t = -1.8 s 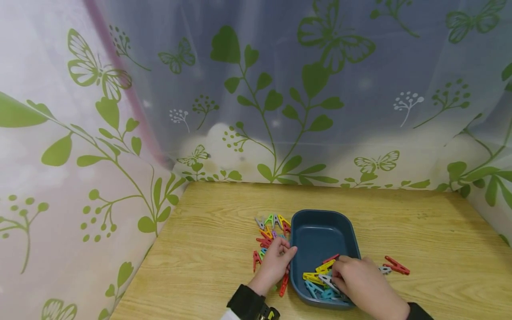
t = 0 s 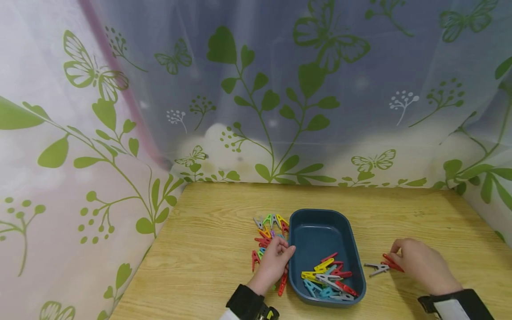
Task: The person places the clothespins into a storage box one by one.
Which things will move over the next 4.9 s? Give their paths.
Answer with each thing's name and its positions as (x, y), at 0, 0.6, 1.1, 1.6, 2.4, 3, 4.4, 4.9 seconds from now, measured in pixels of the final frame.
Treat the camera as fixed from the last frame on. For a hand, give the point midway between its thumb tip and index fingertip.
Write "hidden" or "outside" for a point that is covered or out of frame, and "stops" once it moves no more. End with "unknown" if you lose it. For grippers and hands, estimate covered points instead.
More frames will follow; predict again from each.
red clothespin: (393, 263) (386, 261) (390, 260) (371, 246) (340, 276) stops
right hand: (384, 251) (379, 253) (382, 248) (364, 240) (332, 268) (334, 272) (364, 258) (363, 259)

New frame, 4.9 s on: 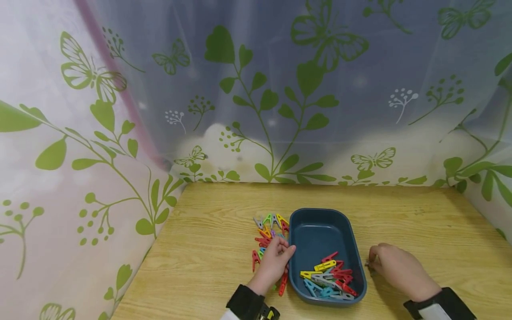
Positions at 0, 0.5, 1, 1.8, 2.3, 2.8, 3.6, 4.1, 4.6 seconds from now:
gray clothespin: (370, 266) (370, 266) (371, 248) (338, 269) (330, 274) (330, 275) (337, 274) (344, 273) (344, 273)
right hand: (364, 258) (365, 255) (364, 242) (331, 263) (330, 267) (330, 268) (332, 259) (349, 222) (350, 217)

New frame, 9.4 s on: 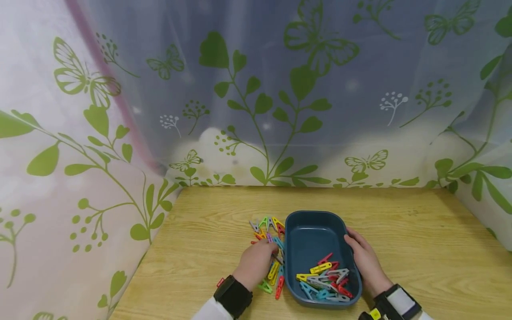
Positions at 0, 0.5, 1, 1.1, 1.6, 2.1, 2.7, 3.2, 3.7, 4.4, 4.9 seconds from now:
gray clothespin: (278, 257) (279, 257) (275, 256) (275, 254) (272, 240) (300, 260) (305, 278) (296, 275) stops
left hand: (275, 251) (274, 252) (268, 249) (264, 248) (261, 234) (290, 255) (294, 266) (293, 259) (268, 250) (262, 274) (262, 275)

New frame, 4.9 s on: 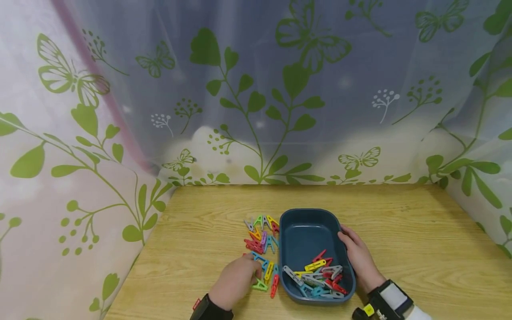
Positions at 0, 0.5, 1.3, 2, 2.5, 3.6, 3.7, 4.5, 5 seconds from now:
light green clothespin: (260, 285) (252, 271) (279, 259) (292, 273) (295, 276) stops
yellow clothespin: (269, 271) (269, 271) (269, 271) (269, 271) (269, 271) (269, 271) (269, 271) (269, 268) (264, 249)
left hand: (257, 274) (249, 262) (274, 252) (286, 262) (288, 263) (267, 273) (267, 274) (265, 268) (261, 250)

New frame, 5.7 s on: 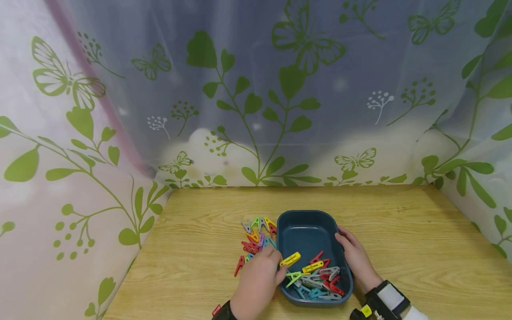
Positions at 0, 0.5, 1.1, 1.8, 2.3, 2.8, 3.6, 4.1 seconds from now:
left hand: (282, 261) (285, 266) (285, 265) (273, 262) (272, 272) (272, 274) (274, 275) (268, 269)

